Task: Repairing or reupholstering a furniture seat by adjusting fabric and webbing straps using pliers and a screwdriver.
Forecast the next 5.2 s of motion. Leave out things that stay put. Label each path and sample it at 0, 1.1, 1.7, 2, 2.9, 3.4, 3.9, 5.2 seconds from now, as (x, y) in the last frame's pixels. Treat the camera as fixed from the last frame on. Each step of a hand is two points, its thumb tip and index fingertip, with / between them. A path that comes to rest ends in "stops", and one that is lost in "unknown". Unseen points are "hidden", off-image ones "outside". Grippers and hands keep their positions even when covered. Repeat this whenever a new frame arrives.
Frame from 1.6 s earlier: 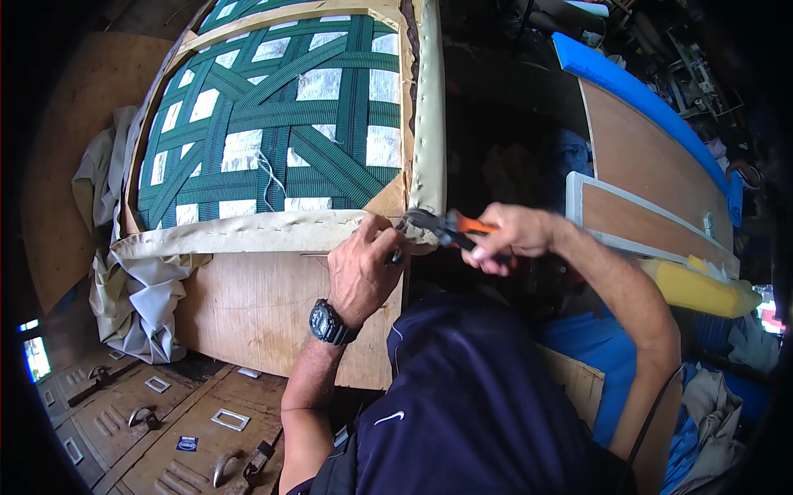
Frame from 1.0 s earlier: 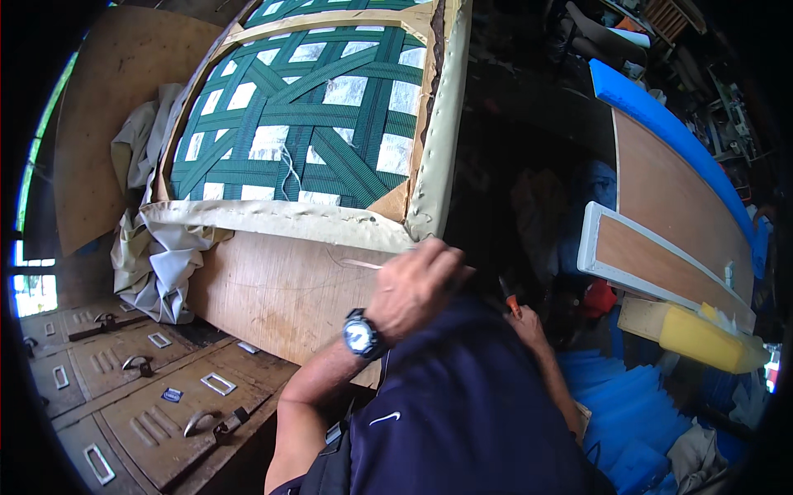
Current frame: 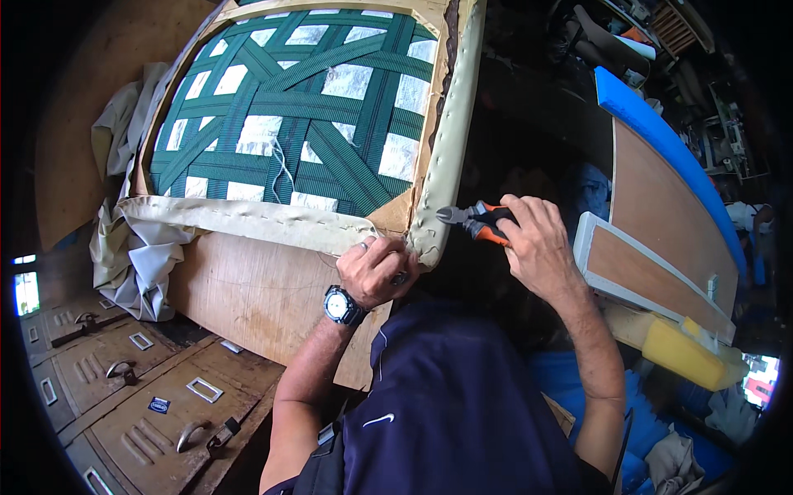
orange and black pliers: (478, 220) (464, 258) (465, 241) (466, 246) (465, 257) (492, 260) (506, 300) (582, 272)
yellow and black screwdriver: (396, 277) (397, 279) (400, 279) (404, 281) (395, 278) (390, 277) (473, 259) (497, 247)
left hand: (410, 253)/(400, 260) (408, 255)/(401, 261) (411, 254)/(402, 262) (412, 255)/(404, 263) (414, 261)/(407, 267) (411, 260)/(405, 259) (544, 283)/(527, 272) (532, 236)/(511, 244)
right hand: (513, 244)/(505, 226) (451, 281)/(458, 279) (495, 261)/(499, 254) (496, 270)/(501, 260) (480, 279)/(491, 267) (481, 275)/(481, 274) (491, 304)/(495, 305) (567, 289)/(591, 270)

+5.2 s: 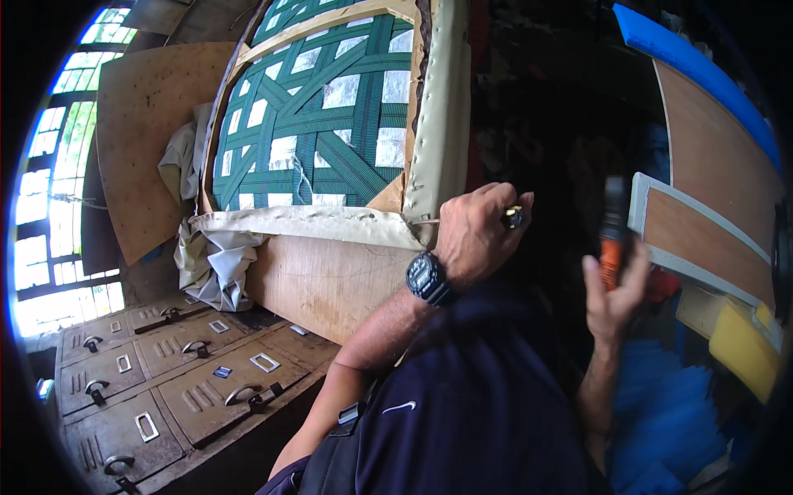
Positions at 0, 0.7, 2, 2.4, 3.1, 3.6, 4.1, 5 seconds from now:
orange and black pliers: (612, 241) (569, 238) hidden (536, 313) (554, 310) (535, 293) (509, 257) (456, 224)
yellow and black screwdriver: (486, 219) hidden (479, 262) (479, 261) (387, 254) (399, 255) (405, 269) (408, 272)
left hand: (527, 203)/(501, 214) (502, 226)/(497, 223) (520, 276)/(508, 266) (508, 289)/(510, 281) (434, 244)/(409, 225) (415, 248)/(409, 233) (430, 260)/(433, 236) (431, 265)/(436, 238)
right hand: (593, 263)/(624, 239) (551, 256)/(560, 238) (557, 310)/(577, 285) (541, 317)/(555, 290) (535, 319)/(553, 301) (516, 306)/(532, 279) (510, 274)/(522, 269) (486, 233)/(494, 229)

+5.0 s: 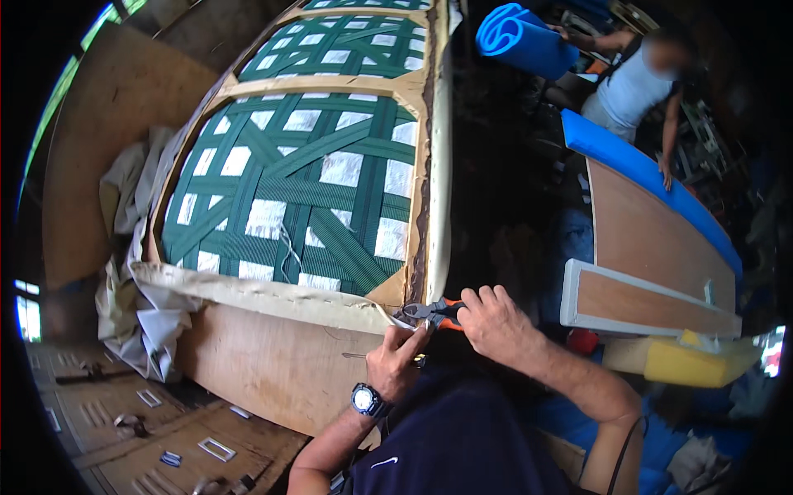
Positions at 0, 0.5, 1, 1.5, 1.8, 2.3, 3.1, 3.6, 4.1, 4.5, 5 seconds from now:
orange and black pliers: (441, 313) (473, 343) (485, 371) (479, 363) (482, 366) hidden hidden (447, 317) (457, 314) (474, 304) (436, 406)
yellow and black screwdriver: (394, 358) (386, 332) (433, 263) (417, 266) (407, 182) (422, 155) (193, 320) (138, 283) (145, 279) (154, 278) (348, 370)
left hand: (414, 351)/(426, 326) (401, 327)/(404, 318) (442, 273)/(432, 268) (445, 280)/(436, 281) (433, 182)/(432, 177) (439, 159)/(437, 156) (197, 310)/(194, 307) (139, 270)/(138, 267) (148, 268)/(149, 271) (158, 269)/(158, 274) (384, 423)/(377, 410)
right hand: (469, 320)/(476, 317) (474, 355)/(478, 354) (482, 380)/(484, 385) (480, 369)/(481, 376) (482, 369)/(483, 379) (485, 374)/(486, 386) (472, 317)/(487, 297) (408, 347)/(442, 303) (418, 323)/(451, 307) (443, 308)/(465, 313) (419, 408)/(433, 411)

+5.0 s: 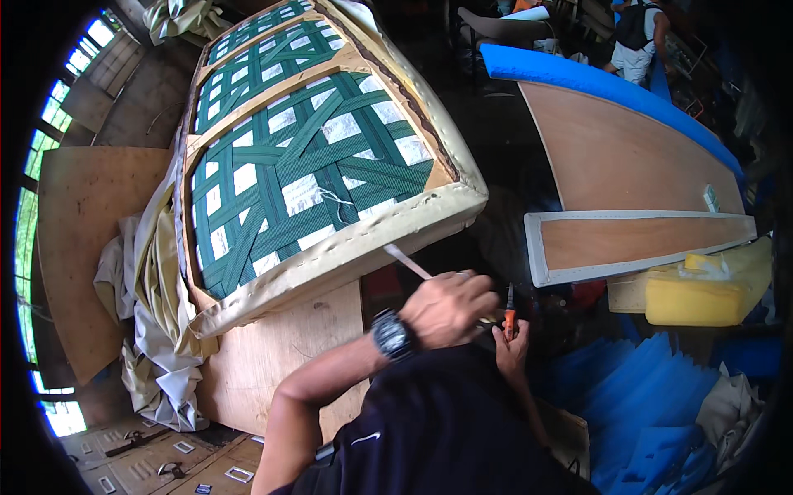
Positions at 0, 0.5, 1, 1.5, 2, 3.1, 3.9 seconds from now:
orange and black pliers: (509, 318) (512, 322) (502, 321) (584, 293) (600, 332) (524, 319) (566, 368)
yellow and black screwdriver: (436, 283) (477, 238) (476, 234) (484, 227) (485, 227) (464, 248) (462, 238)
left hand: (488, 317)/(478, 304) (525, 268)/(506, 260) (527, 257)/(504, 254) (509, 246)/(510, 236) (505, 249)/(506, 239) (498, 271)/(485, 268) (487, 264)/(481, 259)
right hand: (496, 327)/(509, 325) (498, 328)/(509, 329) (490, 318)/(512, 304) (567, 278)/(596, 272) (549, 268)/(566, 271) (495, 322)/(513, 310) (509, 298)/(530, 285)

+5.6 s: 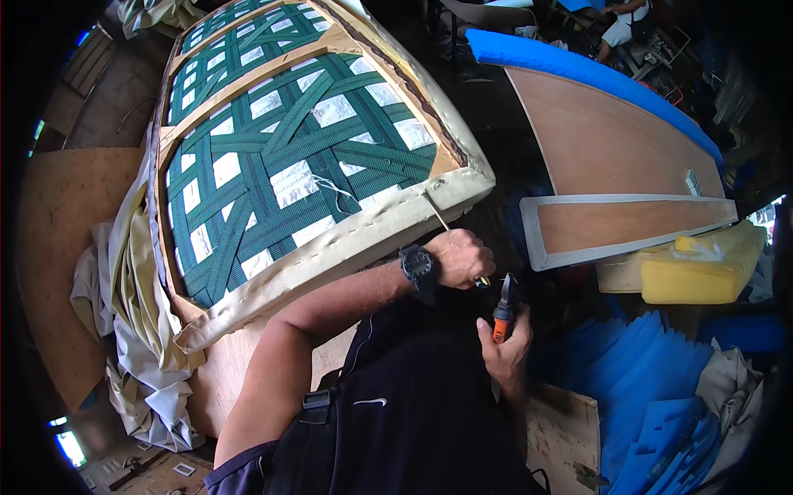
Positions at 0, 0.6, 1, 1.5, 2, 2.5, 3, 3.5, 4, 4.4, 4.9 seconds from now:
orange and black pliers: (503, 316) (514, 303) (473, 233) (452, 222) (441, 216) (491, 288) (478, 288) (458, 290) (509, 238) (478, 162) (456, 170)
yellow and black screwdriver: (456, 243) (445, 272) (368, 229) (374, 231) (371, 230) (394, 213) (416, 180) (398, 188) (408, 199) (407, 194) hidden
left hand: (474, 281)/(478, 271) (464, 312)/(474, 302) (407, 229)/(412, 204) (404, 231)/(409, 207) (403, 228)/(406, 202) (408, 209)/(412, 198) (429, 194)/(411, 191) (419, 193)/(402, 192) (412, 209)/(423, 191) (428, 207)/(429, 195) (393, 204)/(414, 189)
right hand: (482, 322)/(504, 304) (491, 309)/(514, 290) (477, 262)/(486, 251) (475, 249)/(476, 234) (453, 243)/(465, 239) (477, 296)/(481, 304) (465, 298)/(471, 298) (448, 299)/(456, 300) (507, 260)/(515, 246) (512, 166)/(503, 150) (476, 195)/(485, 188)

